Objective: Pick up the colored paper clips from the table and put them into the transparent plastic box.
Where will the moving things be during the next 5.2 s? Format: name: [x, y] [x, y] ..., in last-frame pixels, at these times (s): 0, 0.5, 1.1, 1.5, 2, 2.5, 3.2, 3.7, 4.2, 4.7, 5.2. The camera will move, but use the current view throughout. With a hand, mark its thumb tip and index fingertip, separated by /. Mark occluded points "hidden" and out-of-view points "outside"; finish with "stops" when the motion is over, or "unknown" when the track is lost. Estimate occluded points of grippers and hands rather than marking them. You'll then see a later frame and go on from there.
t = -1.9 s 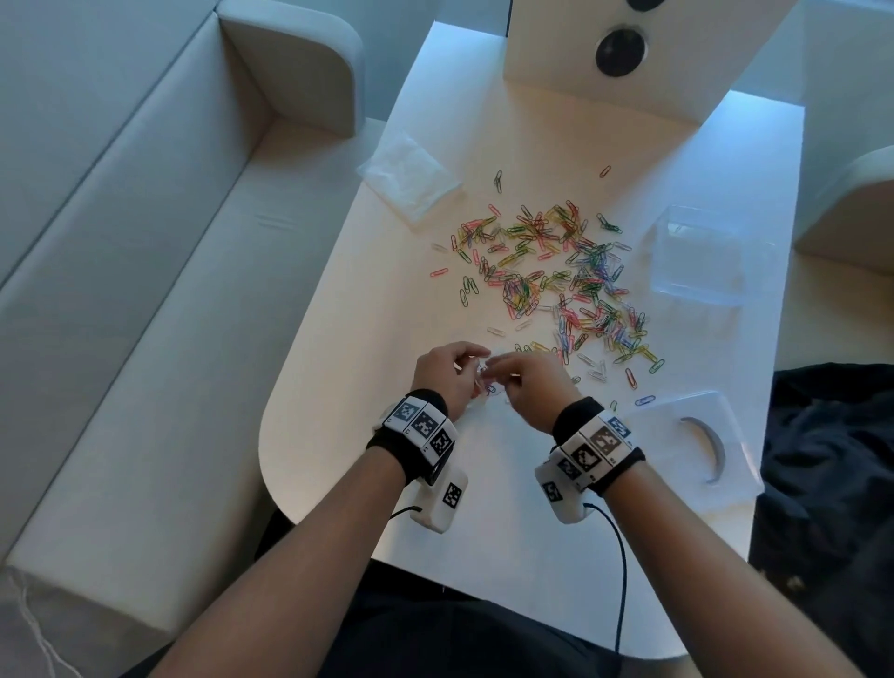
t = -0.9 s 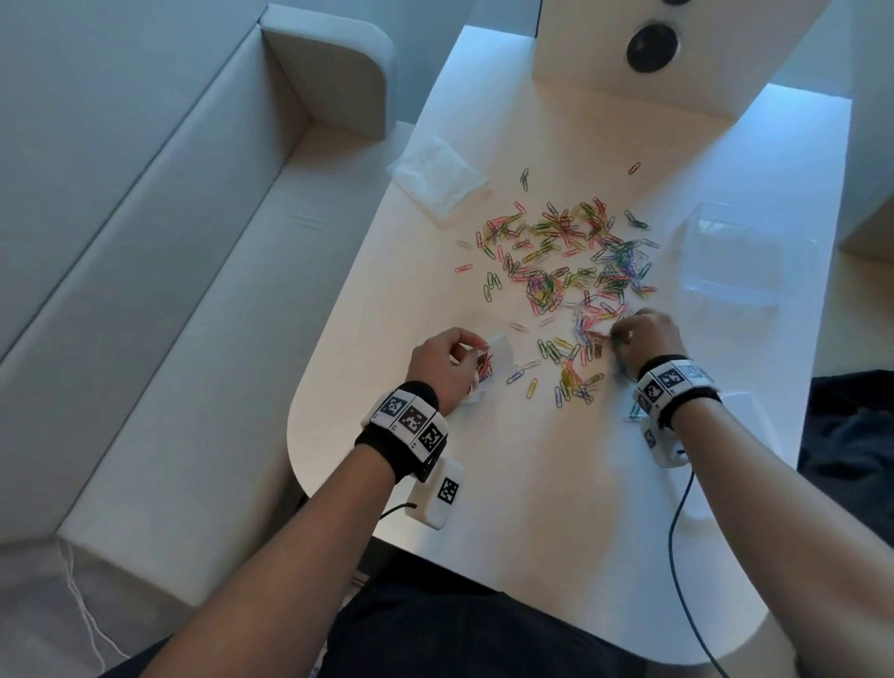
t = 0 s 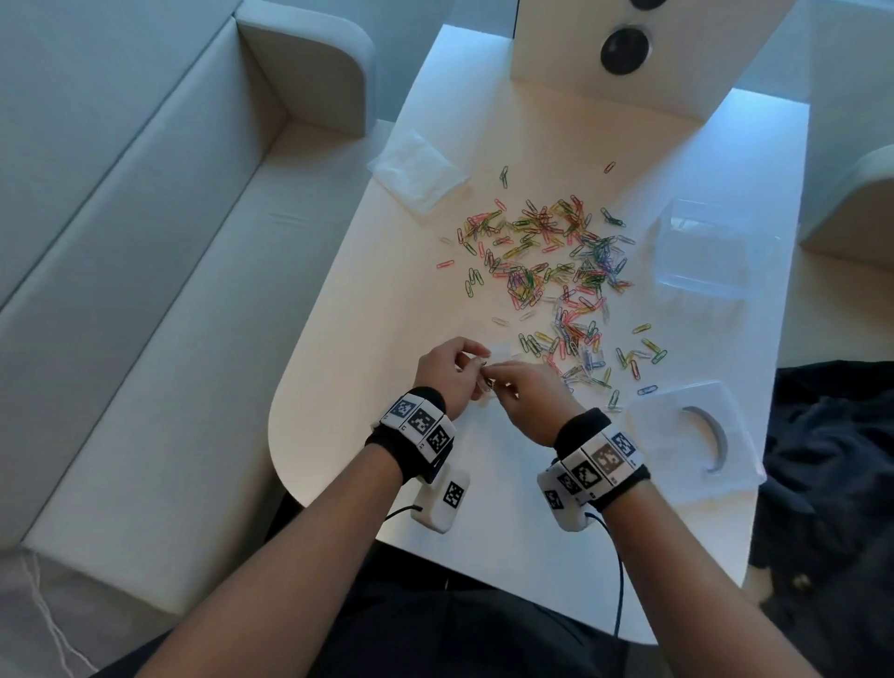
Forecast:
small clear plastic bag: [487, 372] [451, 365] [469, 366] [478, 376] [453, 362] [448, 364] [477, 359] [477, 366] [462, 366] [448, 369] [470, 352]
left hand: [474, 358]/[485, 355] [435, 343]/[446, 339] [459, 351]/[469, 350] [470, 361]/[484, 355] [432, 343]/[447, 333] [429, 346]/[443, 335] [462, 349]/[475, 341] [466, 351]/[479, 342] [442, 349]/[456, 339] [429, 351]/[442, 340] [455, 341]/[467, 332]
right hand: [494, 383]/[474, 376] [566, 358]/[579, 323] [564, 350]/[558, 339] [486, 364]/[487, 369] [600, 343]/[629, 328] [559, 357]/[553, 348] [505, 347]/[498, 341] [480, 359]/[473, 353] [542, 405]/[590, 364] [558, 359]/[556, 354] [511, 334]/[505, 324]

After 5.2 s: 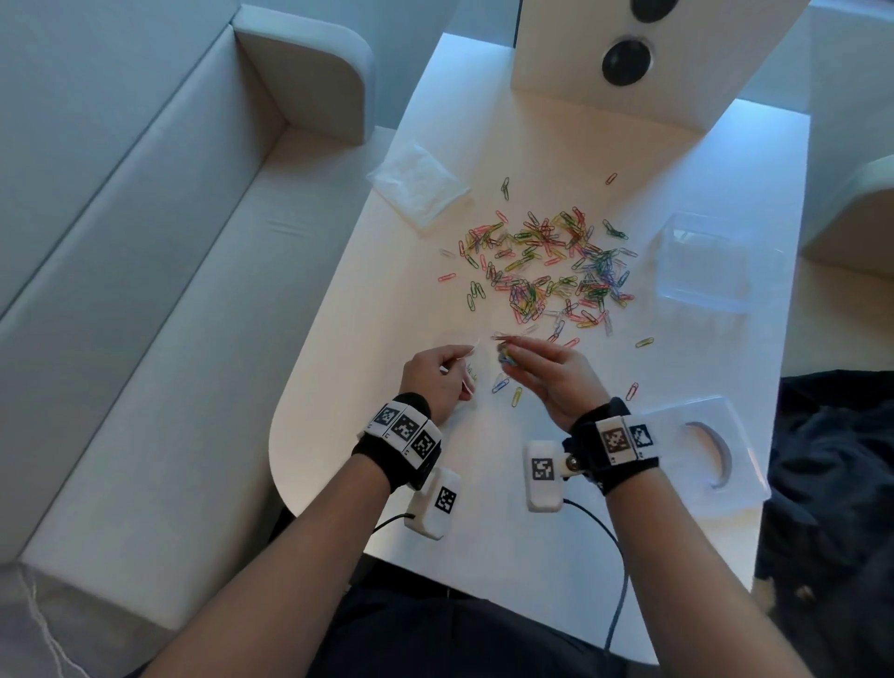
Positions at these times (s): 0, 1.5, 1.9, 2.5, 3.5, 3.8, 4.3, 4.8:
small clear plastic bag: [474, 370] [413, 337] [427, 345] [473, 375] [430, 376] [449, 374] [473, 378] [489, 385]
left hand: [458, 360]/[471, 349] [405, 330]/[423, 322] [424, 339]/[443, 332] [467, 361]/[480, 353] [409, 361]/[424, 350] [429, 365]/[441, 358] [465, 370]/[476, 363] [488, 375]/[498, 364]
right hand: [515, 353]/[509, 343] [511, 309]/[498, 288] [539, 282]/[539, 278] [490, 358]/[482, 355] [498, 383]/[534, 337] [529, 368]/[521, 370] [532, 366]/[525, 356] [505, 380]/[496, 375]

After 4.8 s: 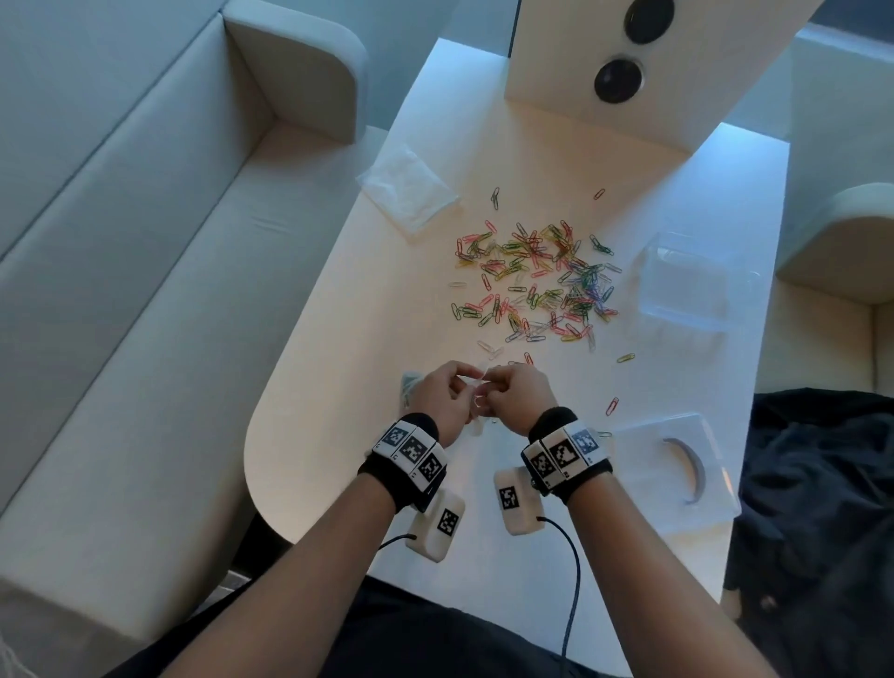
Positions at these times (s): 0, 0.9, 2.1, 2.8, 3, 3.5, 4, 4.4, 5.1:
small clear plastic bag: [472, 397] [426, 392] [452, 372] [444, 365] [445, 367] [467, 368] [461, 382] [426, 382] [410, 387]
left hand: [471, 387]/[482, 377] [410, 374]/[418, 367] [447, 345]/[459, 338] [448, 329]/[453, 333] [447, 332]/[453, 336] [462, 351]/[472, 353] [453, 364]/[469, 362] [414, 351]/[430, 344] [397, 367]/[413, 358]
right hand: [489, 393]/[480, 387] [482, 379]/[519, 339] [472, 349]/[459, 346] [563, 320]/[563, 307] [560, 330]/[559, 328] [481, 372]/[478, 367] [464, 383]/[461, 391] [519, 373]/[544, 353] [512, 373]/[508, 370]

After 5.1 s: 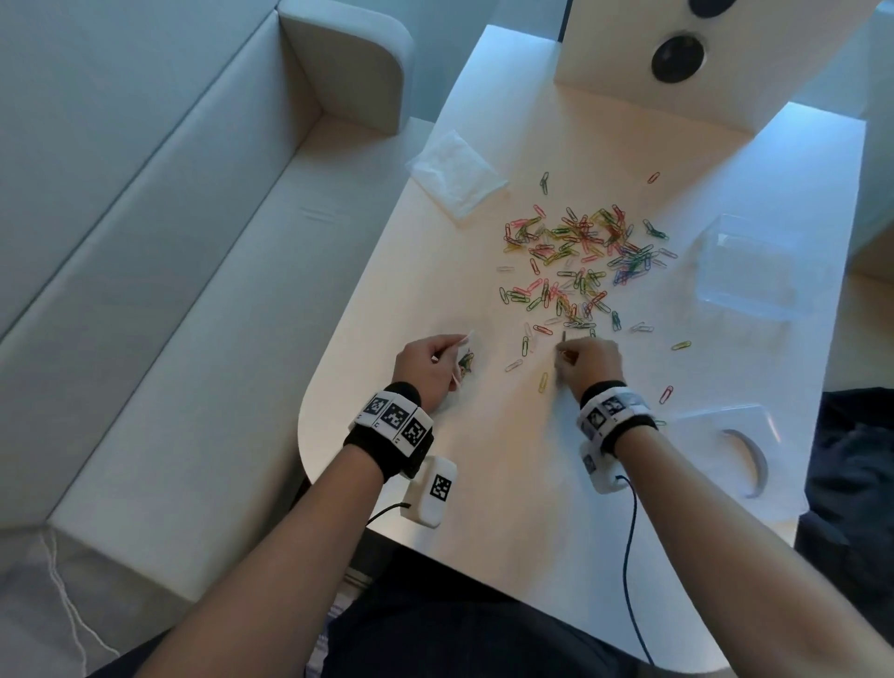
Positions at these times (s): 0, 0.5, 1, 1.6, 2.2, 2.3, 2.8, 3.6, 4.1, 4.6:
small clear plastic bag: [462, 366] [497, 368] [506, 371] [445, 356] [464, 353] [473, 354] [494, 361] [460, 362] [453, 361] [473, 357]
left hand: [450, 345]/[465, 338] [490, 352]/[502, 345] [495, 346]/[510, 343] [435, 320]/[449, 311] [454, 332]/[468, 323] [464, 334]/[478, 326] [490, 344]/[505, 341] [451, 332]/[465, 322] [442, 333]/[455, 322] [463, 335]/[474, 328]
right hand: [562, 358]/[556, 355] [545, 349]/[538, 333] [523, 358]/[495, 355] [531, 329]/[557, 291] [576, 338]/[576, 330] [566, 341]/[562, 330] [509, 349]/[499, 343] [530, 393]/[587, 353] [529, 304]/[529, 296] [544, 324]/[540, 315]

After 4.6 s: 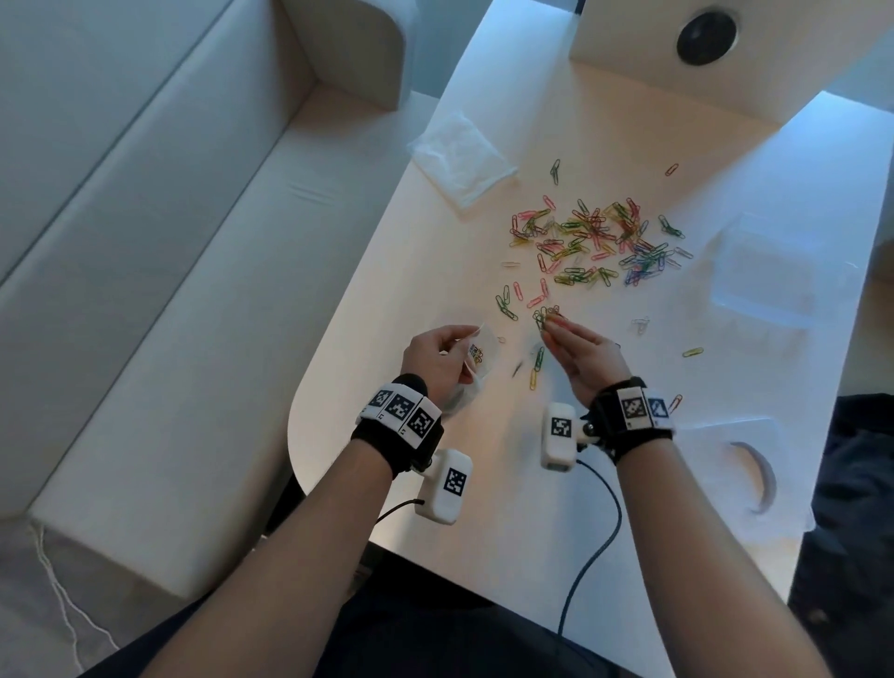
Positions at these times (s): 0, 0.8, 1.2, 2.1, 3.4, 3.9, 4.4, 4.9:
small clear plastic bag: [476, 363] [439, 377] [406, 375] [440, 369] [523, 338] [514, 343] [500, 354] [510, 350]
left hand: [467, 339]/[478, 332] [428, 340]/[444, 329] [390, 338]/[408, 327] [429, 350]/[445, 340] [518, 302]/[535, 293] [506, 314]/[523, 303] [488, 327]/[507, 316] [504, 330]/[514, 330]
right hand: [553, 330]/[549, 319] [514, 377]/[487, 373] [499, 399]/[485, 358] [565, 350]/[553, 343] [617, 298]/[604, 282] [548, 341]/[577, 305] [567, 362]/[561, 362] [570, 324]/[563, 320]

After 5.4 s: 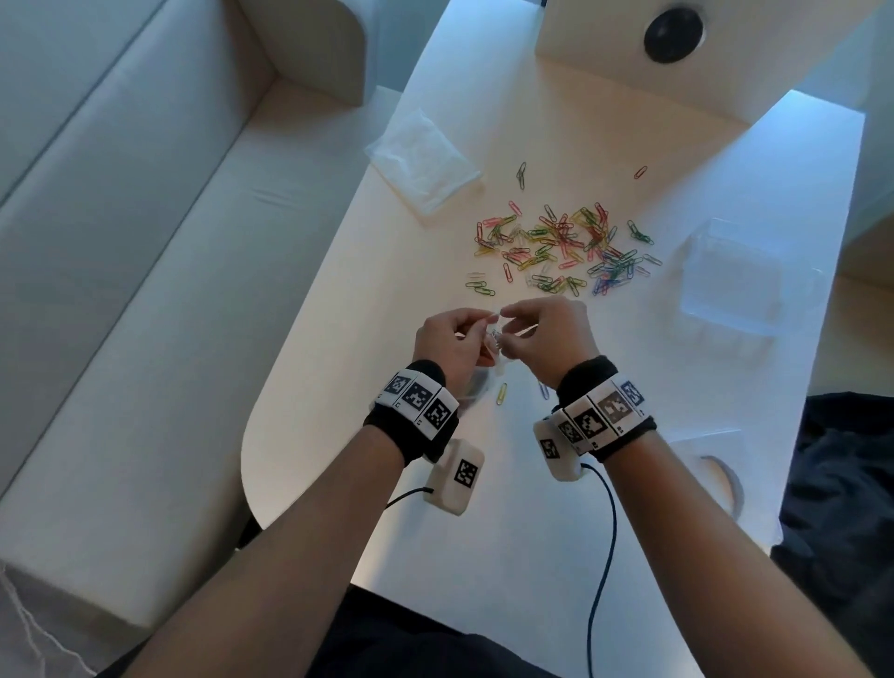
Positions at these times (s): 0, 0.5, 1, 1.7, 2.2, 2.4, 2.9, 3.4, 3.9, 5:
small clear plastic bag: [485, 358] [475, 324] [480, 323] [504, 339] [508, 336] [506, 334] [499, 334] [501, 334] [505, 354] [513, 367]
left hand: [481, 322]/[496, 318] [465, 280]/[476, 272] [471, 284]/[482, 277] [498, 311]/[508, 306] [503, 306]/[513, 303] [503, 302]/[518, 298] [492, 299]/[505, 289] [493, 303]/[505, 293] [491, 333]/[505, 325] [495, 350]/[511, 343]
right hand: [501, 332]/[502, 312] [610, 177]/[626, 159] [580, 234]/[581, 223] [610, 259]/[605, 256] [533, 322]/[517, 311] [522, 316]/[516, 319] [605, 183]/[617, 169] [601, 283]/[606, 263] [606, 303]/[609, 292] [580, 383]/[619, 354]

